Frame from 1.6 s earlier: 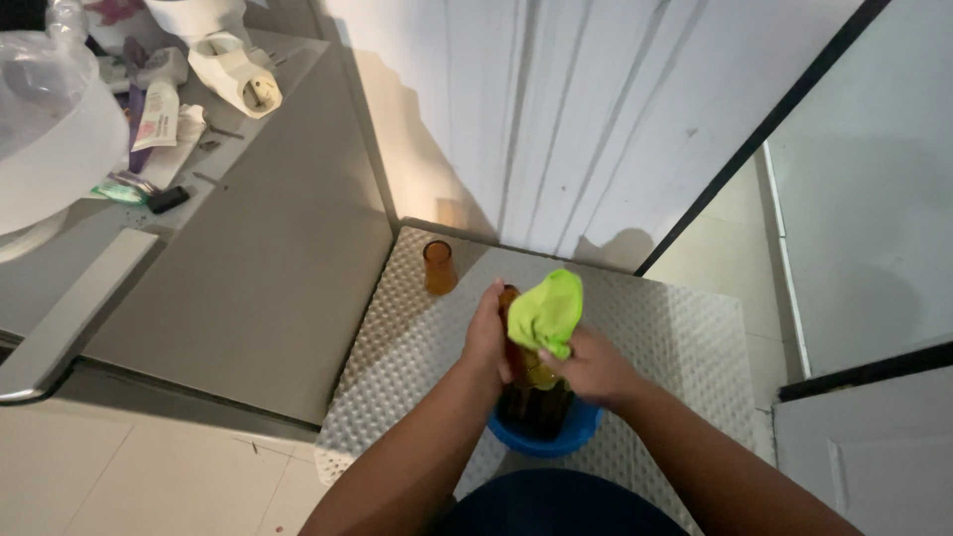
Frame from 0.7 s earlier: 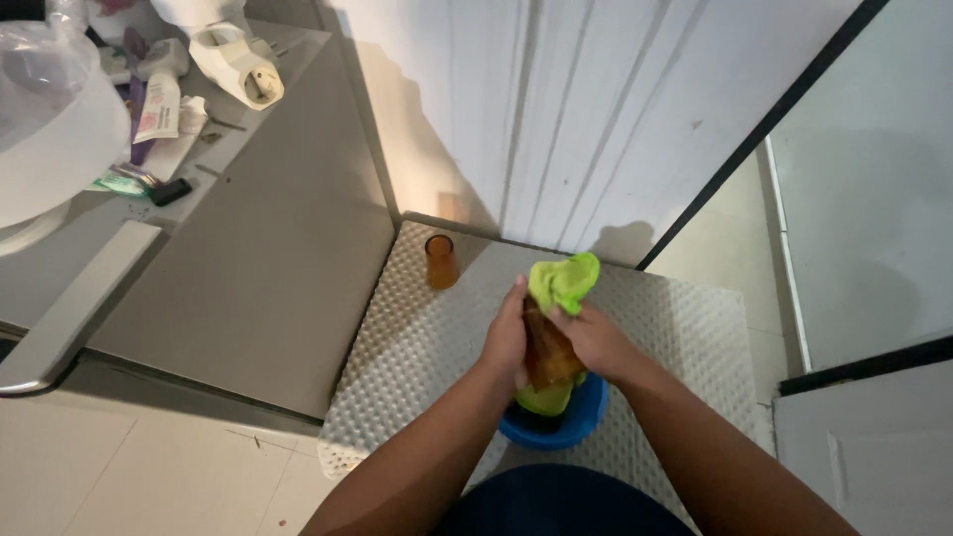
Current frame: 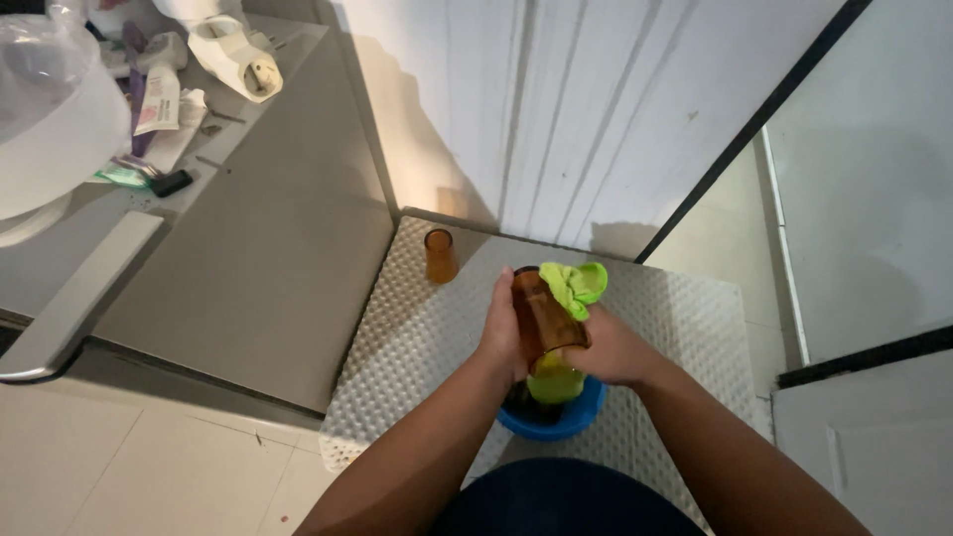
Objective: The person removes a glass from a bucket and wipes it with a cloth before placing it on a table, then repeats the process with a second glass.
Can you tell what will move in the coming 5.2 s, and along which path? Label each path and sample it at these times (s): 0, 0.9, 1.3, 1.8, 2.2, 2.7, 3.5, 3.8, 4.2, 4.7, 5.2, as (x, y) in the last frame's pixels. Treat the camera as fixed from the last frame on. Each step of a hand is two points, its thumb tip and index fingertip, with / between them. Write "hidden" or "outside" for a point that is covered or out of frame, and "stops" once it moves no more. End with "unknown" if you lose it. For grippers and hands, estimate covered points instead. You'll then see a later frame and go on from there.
amber drinking glass: (546, 317) (533, 316) (540, 328) (529, 315) (555, 338) (534, 336) (542, 332) (524, 314) (530, 315) (537, 318) (538, 311)
lime green cloth: (573, 293) (568, 297) (563, 287) (560, 292) (575, 274) (544, 288) (545, 271) (542, 284) (552, 287) (556, 285) (574, 302)
left hand: (503, 269)/(551, 274) (521, 267)/(556, 280) (530, 264)/(564, 279) (502, 266)/(553, 275) (540, 280)/(576, 293) (516, 277)/(550, 282) (511, 284)/(542, 281) (488, 278)/(523, 272) (495, 274)/(525, 272) (511, 269)/(539, 276) (525, 266)/(520, 274)
right hand: (555, 353)/(542, 304) (556, 333)/(551, 298) (543, 344)/(544, 297) (547, 329)/(544, 297) (576, 271)/(578, 266) (551, 310)/(542, 296) (552, 286)/(544, 278) (543, 335)/(536, 287) (552, 331)/(544, 286) (544, 342)/(544, 285) (557, 319)/(563, 302)

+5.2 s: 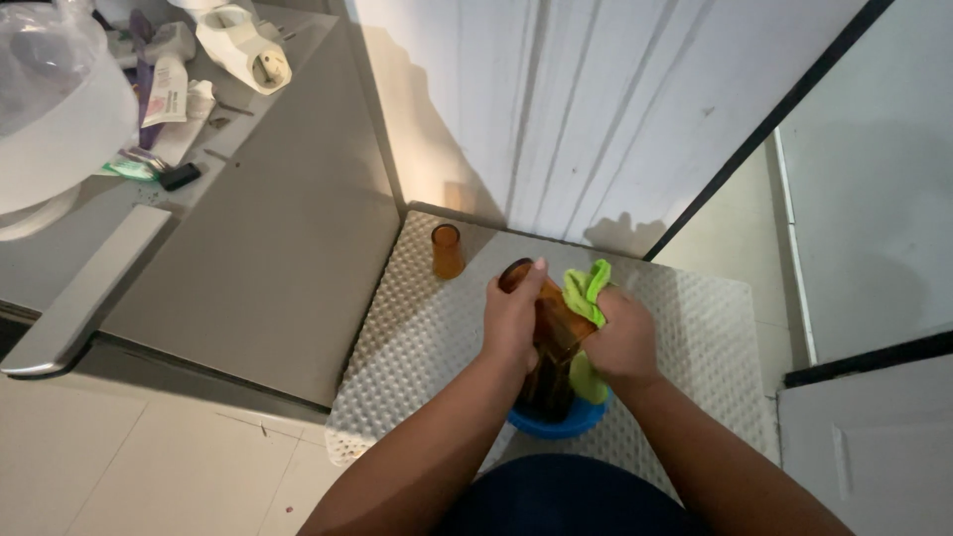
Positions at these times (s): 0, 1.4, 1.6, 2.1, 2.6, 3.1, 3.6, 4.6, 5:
amber drinking glass: (549, 308) (549, 305) (544, 308) (551, 303) (528, 299) (532, 307) (552, 315) (526, 291) (534, 296)
lime green cloth: (587, 299) (590, 296) (576, 284) (593, 304) (595, 338) (604, 329) (603, 310) (596, 349) (598, 366)
left hand: (537, 263)/(532, 270) (518, 265)/(542, 274) (507, 269)/(543, 272) (516, 254)/(544, 264) (481, 256)/(520, 263) (490, 256)/(525, 267) (518, 263)/(554, 275) (489, 241)/(521, 251) (492, 248)/(521, 257)
right hand: (569, 317)/(575, 300) (581, 322)/(576, 297) (555, 332)/(557, 298) (574, 316)/(574, 301) (619, 313)/(614, 285) (627, 306)/(631, 305) (632, 270)/(599, 273) (643, 311)/(604, 314) (596, 323)/(556, 320)

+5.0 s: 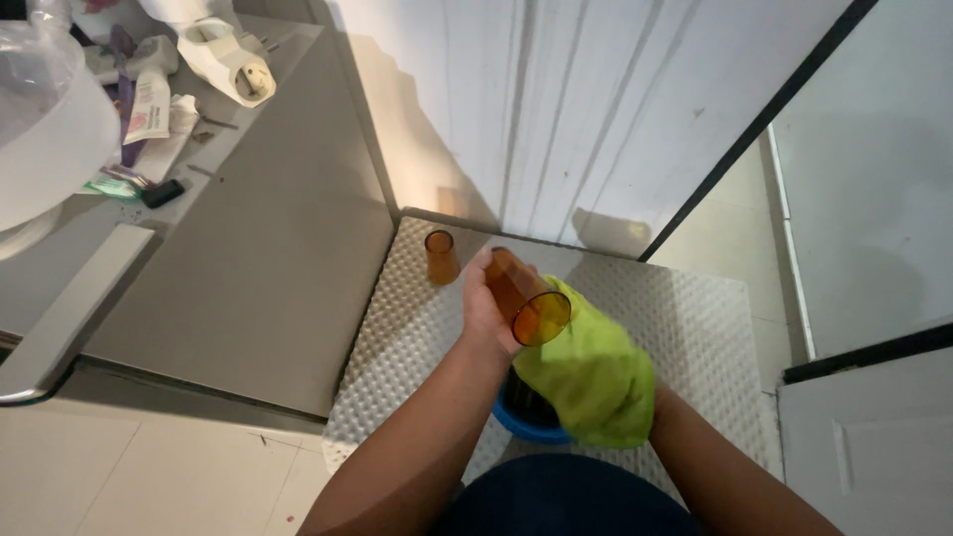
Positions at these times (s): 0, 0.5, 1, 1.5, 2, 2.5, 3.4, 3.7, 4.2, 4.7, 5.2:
amber drinking glass: (526, 299) (531, 298) (560, 299) (548, 297) (544, 299) (545, 295) (554, 288) (576, 267) (545, 287) stops
lime green cloth: (591, 368) (583, 376) (603, 359) (574, 378) (591, 348) (560, 385) (555, 378) (600, 329) (547, 370) (583, 336) (556, 373)
left hand: (483, 252)/(512, 260) (500, 255)/(524, 264) (547, 258)/(530, 239) (524, 261)/(553, 258) (525, 261)/(508, 248) (525, 267)/(536, 225) (525, 259)/(546, 220) (545, 249)/(536, 211) (524, 254)/(534, 232) (531, 254)/(539, 253) (528, 260)/(537, 239)
right hand: (589, 324)/(549, 322) (587, 342)/(549, 333) (542, 357)/(540, 309) (548, 362)/(528, 317) (530, 364)/(522, 325) (542, 355)/(527, 303) (558, 312)/(541, 290) (551, 321)/(554, 289) (544, 343)/(532, 320) (537, 346)/(534, 316) (553, 351)/(533, 309)

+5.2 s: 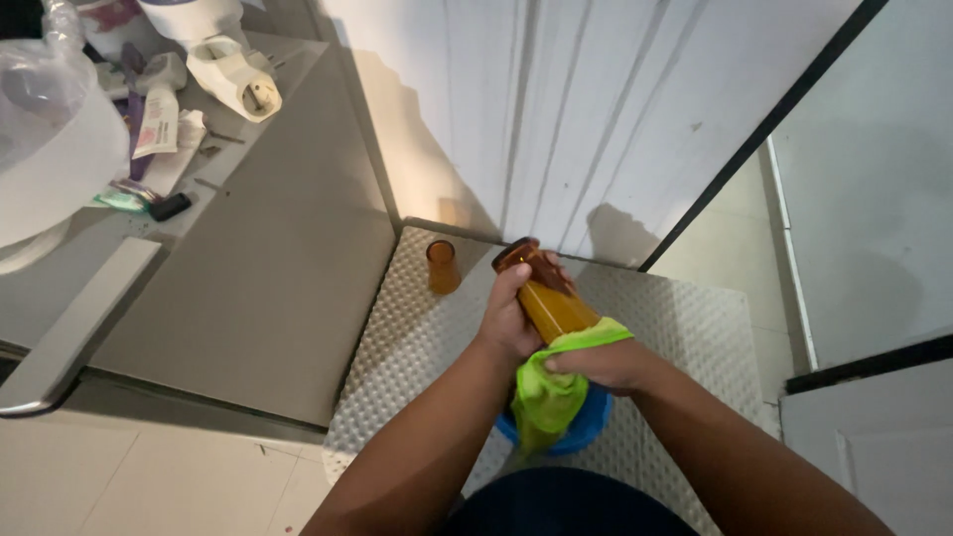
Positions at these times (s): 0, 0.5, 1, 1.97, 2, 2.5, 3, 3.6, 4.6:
amber drinking glass: (546, 293) (546, 293) (558, 296) (540, 317) (545, 322) (574, 342) (601, 323) (618, 314) (577, 290)
lime green cloth: (555, 383) (548, 381) (621, 340) (628, 340) (624, 339) (621, 331) (603, 358) (575, 326) (605, 325)
left hand: (527, 269)/(536, 249) (529, 272)/(541, 246) (543, 255)/(536, 255) (505, 264)/(537, 272) (512, 268)/(545, 275) (534, 281)/(555, 300) (564, 326)/(590, 334) (519, 299)/(540, 300) (555, 300)/(563, 272)
right hand: (553, 360)/(533, 318) (547, 357)/(538, 294) (562, 339)/(560, 292) (582, 366)/(583, 308) (573, 372)/(578, 305) (556, 362)/(557, 314) (558, 355)/(568, 314) (585, 354)/(589, 300) (605, 302)/(588, 294)

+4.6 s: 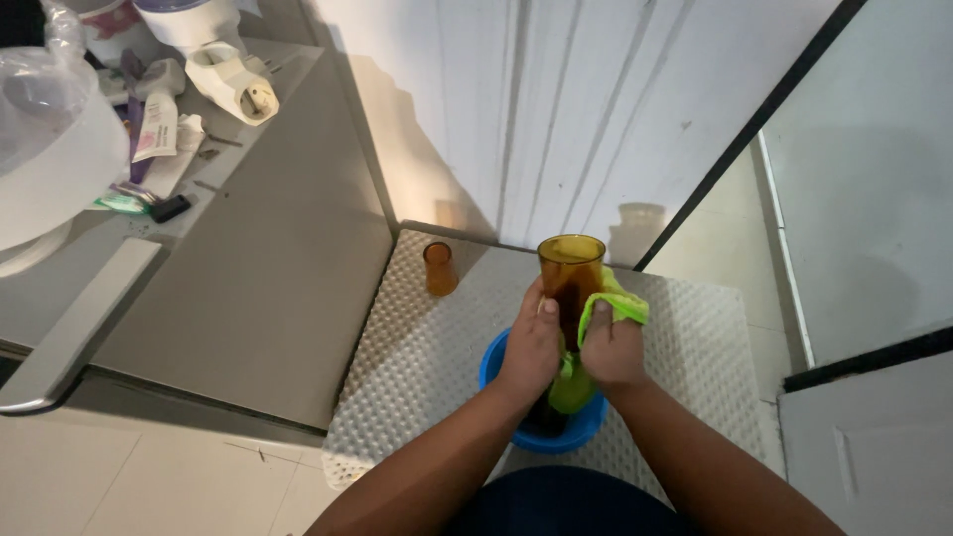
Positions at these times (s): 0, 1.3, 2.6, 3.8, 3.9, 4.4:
amber drinking glass: (572, 287) (562, 293) (556, 336) (575, 306) (570, 302) (584, 319)
lime green cloth: (600, 322) (586, 328) (586, 298) (593, 292) (597, 300) (551, 298)
left hand: (550, 297)/(558, 270) (575, 300)/(578, 287) (553, 299)/(586, 327) (587, 354)/(571, 324) (578, 342)/(547, 310) (587, 370)/(600, 354)
right hand: (599, 299)/(583, 292) (584, 311)/(571, 304) (578, 300)/(557, 289) (575, 295)/(573, 274) (567, 295)/(568, 281) (601, 315)/(578, 275)

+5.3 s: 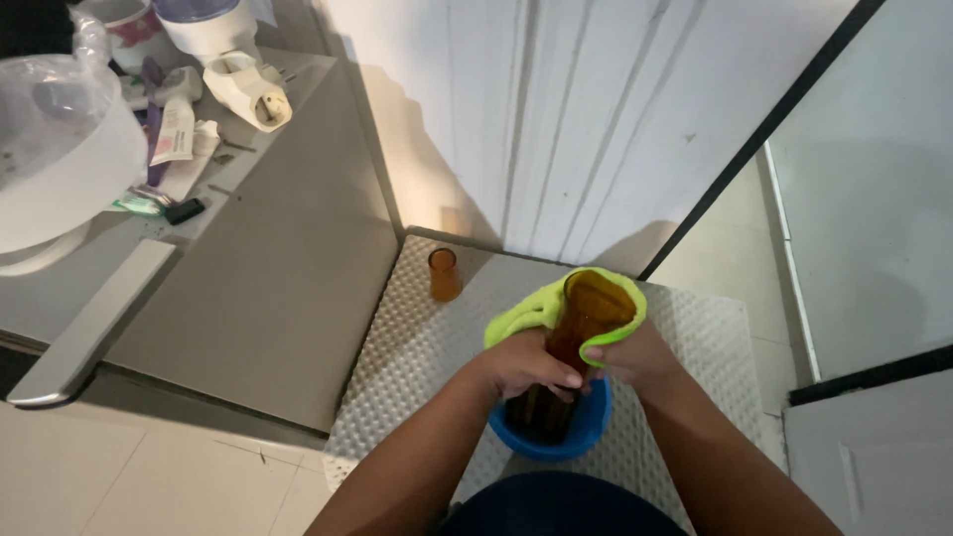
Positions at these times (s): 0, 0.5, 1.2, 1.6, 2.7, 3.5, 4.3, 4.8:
amber drinking glass: (587, 322) (596, 296) (575, 296) (539, 304) (538, 302) (542, 304) (527, 305) (524, 304)
lime green cloth: (554, 308) (579, 305) (612, 304) (586, 305) (584, 317) (585, 323) (577, 327) (572, 310)
left hand: (576, 381)/(593, 360) (593, 338)/(564, 310) (583, 340)/(551, 288) (561, 323)/(559, 283) (561, 310)/(563, 285) (571, 324)/(567, 293) (514, 281)/(546, 289) (522, 293)/(542, 296)
right hand: (589, 346)/(574, 289) (567, 310)/(578, 286) (565, 324)/(563, 298) (543, 330)/(548, 286) (539, 347)/(540, 305) (544, 353)/(545, 312) (527, 355)/(545, 301) (538, 336)/(544, 303)

